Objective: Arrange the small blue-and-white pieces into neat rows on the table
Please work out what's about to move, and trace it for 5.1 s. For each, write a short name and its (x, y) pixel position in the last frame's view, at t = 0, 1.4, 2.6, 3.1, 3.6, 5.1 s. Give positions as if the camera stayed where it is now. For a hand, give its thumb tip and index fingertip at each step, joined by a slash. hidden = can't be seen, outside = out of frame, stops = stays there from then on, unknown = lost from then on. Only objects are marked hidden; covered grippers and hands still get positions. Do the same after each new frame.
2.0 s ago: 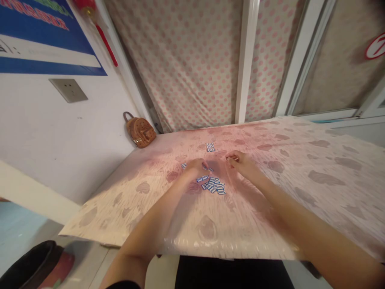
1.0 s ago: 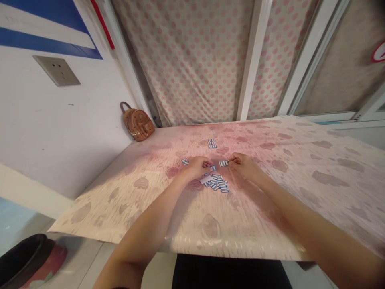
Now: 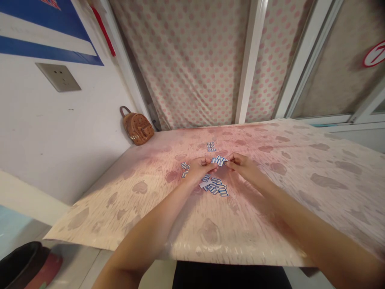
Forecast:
right hand: (225, 163)/(228, 165) (228, 162)/(229, 166) (222, 166)/(218, 156) (224, 162)/(222, 165) stops

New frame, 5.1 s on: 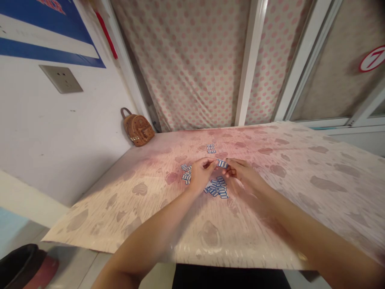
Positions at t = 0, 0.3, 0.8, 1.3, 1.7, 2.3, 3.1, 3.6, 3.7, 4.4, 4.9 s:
blue-and-white striped piece: (222, 164) (221, 164) (212, 159) (215, 160) (219, 161) (221, 161) (208, 152) (209, 155) (209, 155) (211, 156) (211, 157)
blue-and-white striped piece: hidden hidden (219, 180) (222, 164) (225, 161) (224, 161) hidden hidden hidden hidden hidden
left hand: (219, 161)/(219, 164) (219, 161)/(220, 164) (209, 157)/(209, 159) (210, 159)/(211, 161) (216, 159)/(217, 161) (218, 160)/(219, 162) (203, 151)/(204, 153) (205, 153)/(206, 154) (205, 154)/(206, 155) stops
right hand: (224, 160)/(224, 166) (223, 162)/(224, 168) (223, 179)/(218, 176) (224, 164)/(224, 166) (223, 163)/(228, 166) (224, 163)/(227, 169) (208, 190)/(202, 185) (206, 191)/(205, 188) (206, 191)/(204, 187) (207, 190)/(204, 191) (210, 186)/(209, 188)

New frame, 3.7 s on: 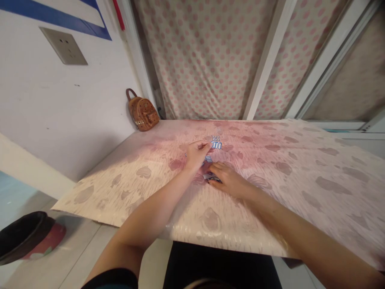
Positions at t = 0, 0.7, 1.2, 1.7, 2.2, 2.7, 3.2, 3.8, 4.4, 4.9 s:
blue-and-white striped piece: (216, 145) (218, 147) (218, 148) (218, 149) (218, 150) (219, 152) (220, 152) (222, 152) (224, 154) (226, 154)
blue-and-white striped piece: hidden hidden (213, 180) (227, 167) (238, 154) (236, 151) (233, 151) (228, 155) (228, 155) hidden
left hand: (212, 144)/(213, 145) (213, 145)/(213, 146) (214, 146)/(214, 147) (214, 146)/(215, 148) (214, 147)/(216, 150) (215, 149)/(216, 151) (215, 150)/(217, 152) (220, 150)/(219, 153) (223, 152)/(221, 154) (223, 151)/(222, 153)
right hand: (210, 180)/(207, 176) (211, 179)/(208, 180) (214, 176)/(213, 177) (224, 159)/(226, 162) (238, 153)/(237, 151) (239, 151)/(237, 152) (237, 149)/(237, 150) (233, 154)/(231, 155) (234, 157)/(230, 156) (229, 159)/(225, 150)

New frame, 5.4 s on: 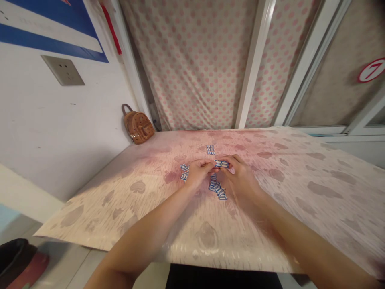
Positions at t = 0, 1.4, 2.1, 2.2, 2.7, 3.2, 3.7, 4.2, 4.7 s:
right hand: (224, 168)/(219, 162) (223, 168)/(221, 159) (223, 169)/(221, 159) (223, 168)/(221, 159) (224, 165)/(222, 161) (224, 163)/(223, 165) (222, 169)/(219, 161) (223, 169)/(217, 161) (224, 166)/(225, 170)

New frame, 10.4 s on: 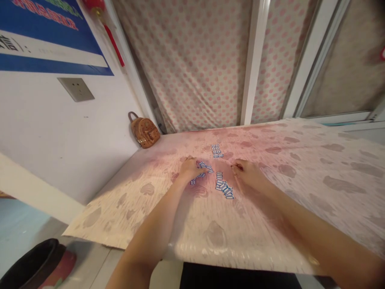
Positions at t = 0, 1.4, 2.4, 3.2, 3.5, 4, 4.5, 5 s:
blue-and-white striped piece: (202, 165) (206, 159) (226, 158) (222, 157) (221, 159) (223, 157) stops
blue-and-white striped piece: hidden hidden hidden (207, 160) (211, 160) (210, 170) (219, 183) (220, 187)
left hand: (208, 170)/(200, 166) (204, 159)/(203, 159) (209, 167)/(207, 166) (205, 158)/(204, 158) (210, 158)/(209, 159) (206, 166)/(206, 167) (221, 188)/(222, 183) (215, 178)/(215, 175)
right hand: (235, 167)/(236, 172) (235, 166)/(232, 169) (230, 157)/(230, 159) (227, 158)/(229, 162) (226, 159)/(227, 162) (229, 157)/(231, 160) stops

